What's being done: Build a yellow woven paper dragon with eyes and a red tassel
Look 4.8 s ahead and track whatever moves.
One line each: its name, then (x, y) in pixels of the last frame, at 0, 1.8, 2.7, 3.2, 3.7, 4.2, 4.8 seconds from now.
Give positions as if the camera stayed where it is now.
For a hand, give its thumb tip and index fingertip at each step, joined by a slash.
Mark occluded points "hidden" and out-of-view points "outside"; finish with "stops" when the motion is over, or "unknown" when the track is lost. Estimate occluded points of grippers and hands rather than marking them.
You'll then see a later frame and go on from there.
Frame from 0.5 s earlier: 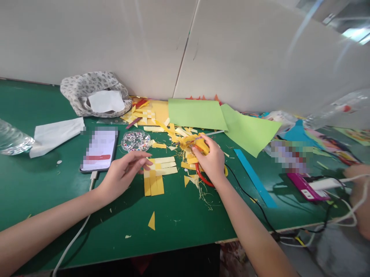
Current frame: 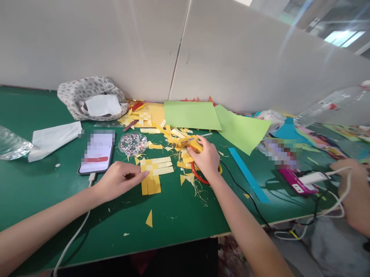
yellow woven paper piece: (154, 172) (161, 165) (164, 158) (165, 160) (169, 166) stops
scissors with red and yellow handles: (197, 170) (244, 112) (179, 153) (222, 140) (203, 149) (183, 158) (224, 143)
yellow hot glue gun: (191, 144) (183, 136) stops
left hand: (147, 172)/(129, 185) (155, 159)/(152, 158) (164, 158)/(160, 153) (164, 161)/(160, 156) (169, 168)/(165, 160) stops
right hand: (191, 147)/(196, 136) (255, 134)/(246, 126) (168, 161)/(178, 155) (198, 141)/(208, 144) (183, 152)/(193, 151) (172, 165)/(183, 159) (202, 143)/(213, 146)

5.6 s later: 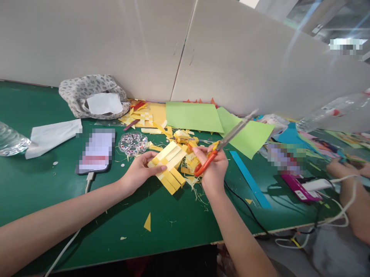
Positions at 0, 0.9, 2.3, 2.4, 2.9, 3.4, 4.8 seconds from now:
yellow woven paper piece: (168, 165) (165, 161) (169, 175) (169, 176) (169, 177) (164, 156) (156, 160)
scissors with red and yellow handles: (219, 146) (219, 146) (218, 145) (198, 155) (221, 147) (224, 146) (177, 166)
left hand: (168, 166)/(163, 160) (165, 163)/(159, 158) (169, 172)/(166, 167) (170, 173)/(166, 168) (170, 175)/(167, 171) (160, 158)/(157, 151) (155, 159)/(156, 157)
right hand: (196, 149)/(207, 151) (195, 149)/(208, 150) (194, 150)/(207, 151) (179, 162)/(192, 158) (198, 147)/(209, 150) (202, 146)/(211, 150) (175, 170)/(180, 163)

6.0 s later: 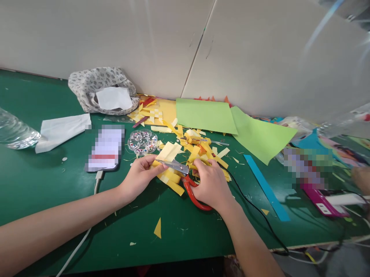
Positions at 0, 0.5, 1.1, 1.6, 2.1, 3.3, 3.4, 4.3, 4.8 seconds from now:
yellow woven paper piece: (167, 167) (167, 168) (168, 170) (167, 171) (167, 171) (168, 164) (168, 165) (158, 153) (147, 144)
scissors with red and yellow handles: (187, 172) (188, 172) (188, 173) (187, 173) (188, 172) (193, 167) (191, 168) (199, 161) (190, 168)
left hand: (169, 165)/(170, 164) (166, 163)/(169, 163) (167, 163)/(170, 164) (166, 162)/(167, 166) (166, 161)/(168, 166) (159, 153)/(165, 156) (160, 153)/(165, 156) (165, 161)/(159, 147) (154, 148)/(157, 143)
right hand: (186, 178)/(192, 173) (188, 178)/(193, 174) (189, 179)/(195, 176) (187, 179)/(195, 178) (184, 178)/(195, 177) (191, 173)/(196, 169) (190, 173)/(194, 168) (193, 165)/(203, 164) (188, 173)/(195, 168)

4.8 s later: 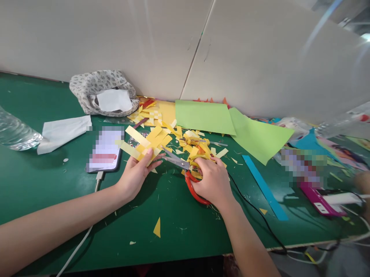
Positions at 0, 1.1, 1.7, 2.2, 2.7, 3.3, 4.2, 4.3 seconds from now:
yellow woven paper piece: (147, 145) (154, 154) stops
scissors with red and yellow handles: (189, 168) (186, 170) (185, 170) (185, 170) (186, 172) (185, 171) (202, 159) (210, 158)
left hand: (153, 148)/(156, 143) (164, 159)/(164, 150) (166, 161)/(165, 153) (166, 162)/(166, 149) (167, 162)/(166, 148) (167, 161)/(166, 147) (166, 161)/(165, 154) (165, 161)/(165, 153)
right hand: (187, 173)/(194, 168) (181, 173)/(188, 166) (180, 173)/(188, 168) (179, 176)/(190, 175) (180, 176)/(191, 176) (176, 178)/(193, 179) (191, 162)/(201, 158) (196, 157)/(204, 153)

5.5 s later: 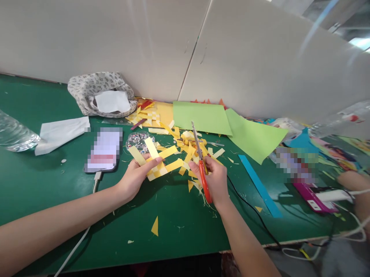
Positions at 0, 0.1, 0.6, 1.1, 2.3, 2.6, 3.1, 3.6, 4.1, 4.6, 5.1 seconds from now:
yellow woven paper piece: (154, 162) (155, 164) (161, 167) (165, 174) (156, 169) stops
scissors with red and yellow handles: (201, 161) (198, 161) (190, 166) (203, 162) (196, 168) (188, 169) (187, 166) (181, 169) stops
left hand: (162, 158)/(161, 160) (163, 160)/(158, 156) (167, 166)/(168, 169) (171, 173)/(172, 178) (162, 160)/(157, 160) (160, 158)/(154, 159) (161, 161)/(155, 159) (159, 158)/(154, 158) (161, 158)/(157, 156) (161, 157)/(158, 154) (162, 159)/(160, 158)
right hand: (188, 163)/(200, 171) (187, 164)/(202, 173) (179, 173)/(190, 160) (189, 164)/(197, 158) (185, 172)/(194, 168) (179, 174)/(191, 171) (179, 171)/(191, 167) (176, 173)/(186, 169) (178, 173)/(186, 168) (178, 173)/(186, 170) (179, 173)/(187, 172)

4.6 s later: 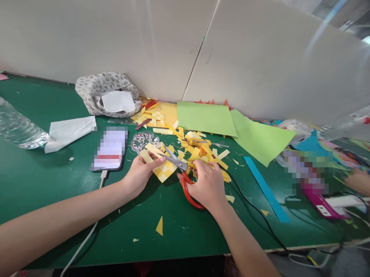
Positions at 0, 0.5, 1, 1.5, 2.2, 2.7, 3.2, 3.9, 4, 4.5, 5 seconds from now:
yellow woven paper piece: (162, 165) (164, 167) (166, 167) (167, 169) stops
left hand: (166, 157)/(163, 154) (167, 159)/(165, 158) (167, 159)/(167, 157) (170, 162)/(171, 160) (169, 162)/(168, 161) (168, 159)/(163, 163) (168, 161)/(165, 162) (169, 161)/(170, 160) (169, 160)/(169, 160) (168, 160)/(167, 158) (167, 160)/(164, 162)
right hand: (182, 173)/(191, 170) (184, 173)/(192, 172) (183, 173)/(192, 173) (183, 176)/(192, 174) (182, 177)/(192, 178) (183, 177)/(193, 180) (181, 178)/(192, 179) (185, 178)/(193, 182) (185, 177)/(193, 179) (181, 177)/(189, 170) (179, 178)/(187, 173)

